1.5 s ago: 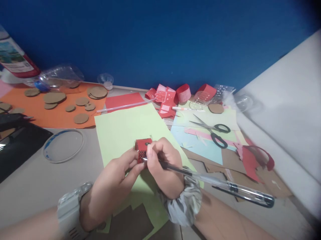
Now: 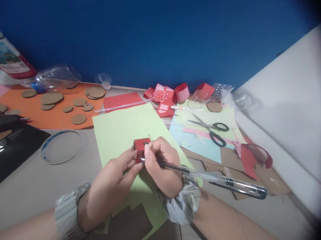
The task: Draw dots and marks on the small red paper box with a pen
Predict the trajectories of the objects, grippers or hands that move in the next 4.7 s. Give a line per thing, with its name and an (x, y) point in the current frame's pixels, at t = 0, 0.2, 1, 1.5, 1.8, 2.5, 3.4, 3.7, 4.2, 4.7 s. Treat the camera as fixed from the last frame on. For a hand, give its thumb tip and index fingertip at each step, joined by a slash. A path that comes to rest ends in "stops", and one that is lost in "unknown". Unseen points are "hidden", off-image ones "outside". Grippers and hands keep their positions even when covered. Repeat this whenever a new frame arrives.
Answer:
clear pen with black grip: (203, 176) (203, 175) (202, 173) (204, 174) (203, 173) (209, 182) stops
left hand: (143, 160)/(145, 164) (142, 161)/(144, 165) (142, 159)/(145, 163) (142, 161)/(144, 164) (143, 161)/(149, 158) (142, 162)/(140, 169) (142, 160)/(146, 165) (143, 161)/(143, 168) stops

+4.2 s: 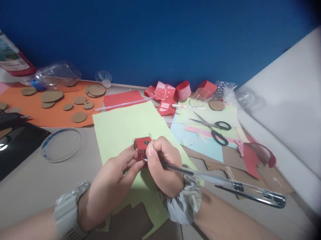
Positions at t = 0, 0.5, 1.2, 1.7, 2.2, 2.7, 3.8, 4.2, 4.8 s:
clear pen with black grip: (212, 180) (212, 179) (212, 178) (212, 180) (217, 188) (216, 185) (214, 181) (213, 180) (214, 176)

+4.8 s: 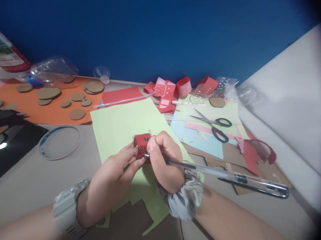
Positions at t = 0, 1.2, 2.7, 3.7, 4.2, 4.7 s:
clear pen with black grip: (214, 173) (212, 172) (219, 183) (213, 174) (212, 174) (211, 172)
left hand: (143, 155)/(141, 164) (143, 156)/(143, 164) (143, 154)/(147, 156) (143, 155)/(142, 162) stops

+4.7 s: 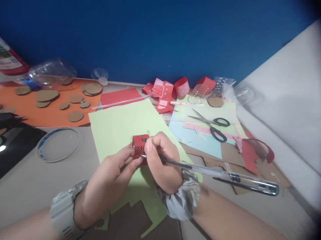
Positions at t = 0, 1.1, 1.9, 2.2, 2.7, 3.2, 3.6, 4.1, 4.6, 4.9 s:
clear pen with black grip: (208, 172) (206, 171) (211, 179) (214, 188) (211, 188) (212, 189) (196, 192) (206, 171) stops
left hand: (142, 156)/(139, 164) (141, 156)/(140, 163) (144, 156)/(147, 155) (143, 157)/(147, 153) (142, 158)/(143, 157) (139, 153)/(139, 158) (139, 154)/(138, 159) (141, 152)/(145, 153) (139, 153)/(140, 161) (138, 154)/(139, 163)
right hand: (144, 146)/(153, 157) (144, 147)/(152, 157) (147, 147)/(157, 157) (150, 148)/(159, 164) (146, 149)/(153, 164) (148, 154)/(149, 163) (143, 143)/(151, 149) (144, 144)/(153, 154) (140, 141)/(150, 156) (141, 141)/(149, 155)

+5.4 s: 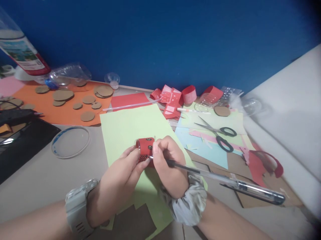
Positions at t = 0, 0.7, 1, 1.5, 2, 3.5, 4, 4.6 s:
clear pen with black grip: (216, 177) (214, 174) (213, 176) (213, 174) (213, 171) (217, 175) (222, 184) (217, 177)

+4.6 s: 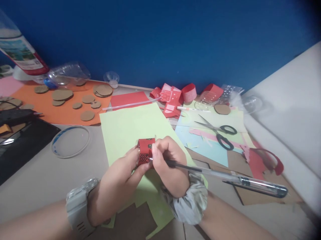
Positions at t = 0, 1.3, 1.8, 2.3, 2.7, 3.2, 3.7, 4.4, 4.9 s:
clear pen with black grip: (217, 175) (211, 169) (212, 167) (211, 166) (212, 166) (211, 165) (211, 165) (218, 172) (216, 172)
left hand: (149, 161)/(144, 166) (147, 161)/(147, 164) (148, 161)/(151, 158) (149, 160)/(150, 158) (148, 159)/(145, 164) (148, 159)/(146, 162) (149, 160)/(148, 161) (149, 159)/(147, 164) (149, 163)/(148, 160)
right hand: (150, 145)/(158, 160) (151, 145)/(161, 159) (150, 146)/(160, 159) (149, 146)/(160, 158) (151, 145)/(161, 158) (149, 144)/(159, 157) (150, 145)/(160, 157) (155, 145)/(166, 160) (151, 148)/(162, 162)

